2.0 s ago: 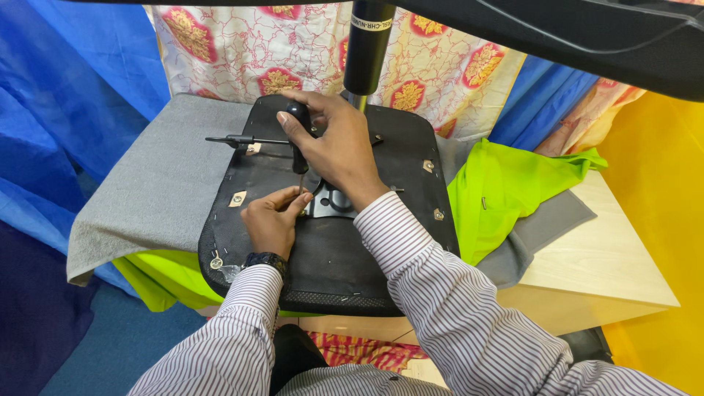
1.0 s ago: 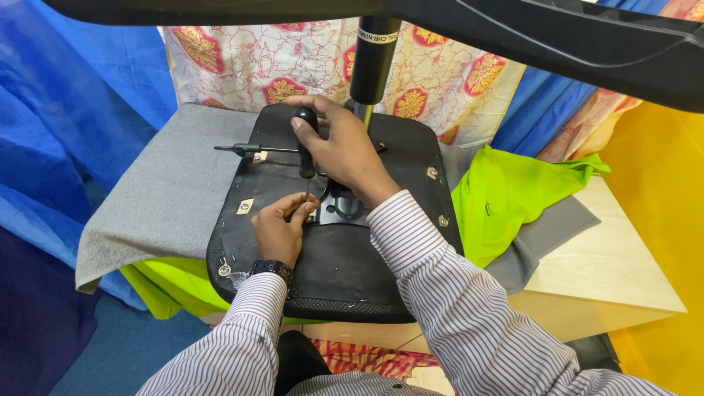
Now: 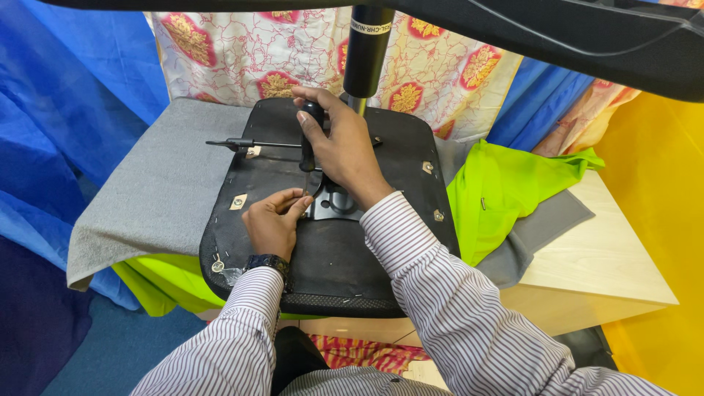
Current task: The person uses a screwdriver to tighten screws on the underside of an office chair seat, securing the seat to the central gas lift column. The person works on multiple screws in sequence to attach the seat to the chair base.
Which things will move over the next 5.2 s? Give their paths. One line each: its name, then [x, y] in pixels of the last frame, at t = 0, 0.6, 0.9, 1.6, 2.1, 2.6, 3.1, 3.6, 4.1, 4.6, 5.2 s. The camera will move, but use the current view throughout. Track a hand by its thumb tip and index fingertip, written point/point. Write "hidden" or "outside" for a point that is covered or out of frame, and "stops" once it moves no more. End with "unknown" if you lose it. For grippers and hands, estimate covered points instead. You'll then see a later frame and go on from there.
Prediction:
right hand: [298, 117]/[296, 87] [300, 117]/[312, 91] [310, 117]/[320, 95] [278, 119]/[278, 99] [277, 136]/[282, 99] [281, 129]/[281, 98] [279, 127]/[280, 98] [286, 120]/[287, 99] [297, 126]/[298, 101] [288, 122]/[299, 91] [294, 130]/[303, 111]

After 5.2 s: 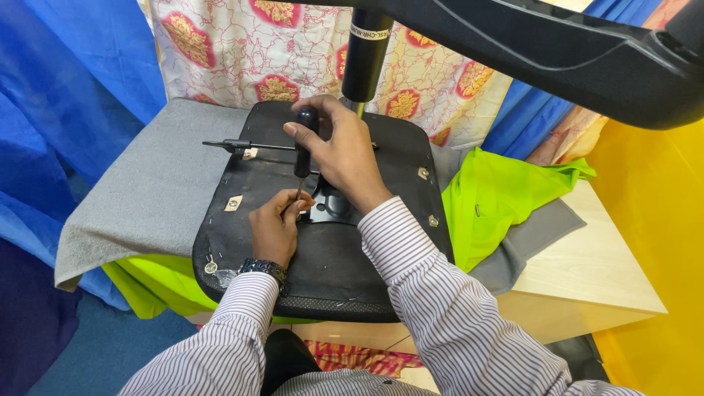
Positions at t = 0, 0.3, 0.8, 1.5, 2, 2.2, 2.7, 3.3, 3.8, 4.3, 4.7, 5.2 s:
black-handled screwdriver: [303, 158] [305, 159] [304, 157] [308, 154] [311, 146] [343, 129] [341, 170] [326, 215] [322, 223] [319, 225] [309, 229] [315, 235]
left hand: [301, 200]/[306, 193] [304, 200]/[300, 195] [308, 201]/[306, 194] [304, 215]/[304, 198] [309, 211]/[298, 201] [307, 213]/[299, 200] [308, 211]/[291, 206] [305, 206]/[289, 214] [306, 207]/[292, 210] [302, 218]/[292, 215] [288, 205]/[282, 207] [285, 202]/[287, 204]
right hand: [292, 132]/[301, 113] [292, 129]/[297, 99] [285, 127]/[293, 93] [300, 122]/[305, 94] [310, 115]/[312, 86] [349, 94]/[353, 66] [327, 166]/[333, 160] [313, 224]/[320, 206] [311, 234]/[310, 208] [307, 237]/[306, 217] [305, 240]/[309, 214] [310, 252]/[303, 226]

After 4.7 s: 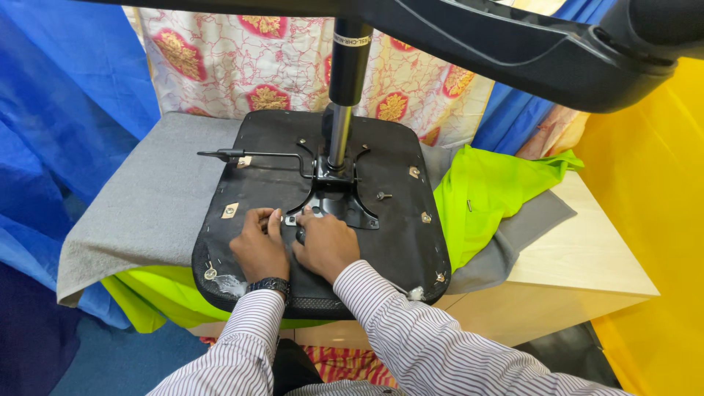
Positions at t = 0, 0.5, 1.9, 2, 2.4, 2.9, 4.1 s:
black-handled screwdriver: [301, 234] [307, 239] [342, 220] [339, 222] [352, 213] [352, 215] [357, 214]
small metal screw: [285, 221] [281, 215] hidden hidden [327, 221] [329, 220] [333, 217]
left hand: [278, 212]/[273, 214] [276, 209]/[278, 210] [295, 211]/[287, 218] [308, 211]/[302, 218] [323, 220]/[323, 217] [321, 218]/[315, 216] [331, 214]/[316, 219]
right hand: [297, 245]/[301, 219] [303, 256]/[294, 231] [322, 240]/[320, 228] [321, 234]/[318, 227] [331, 220]/[337, 219] stops

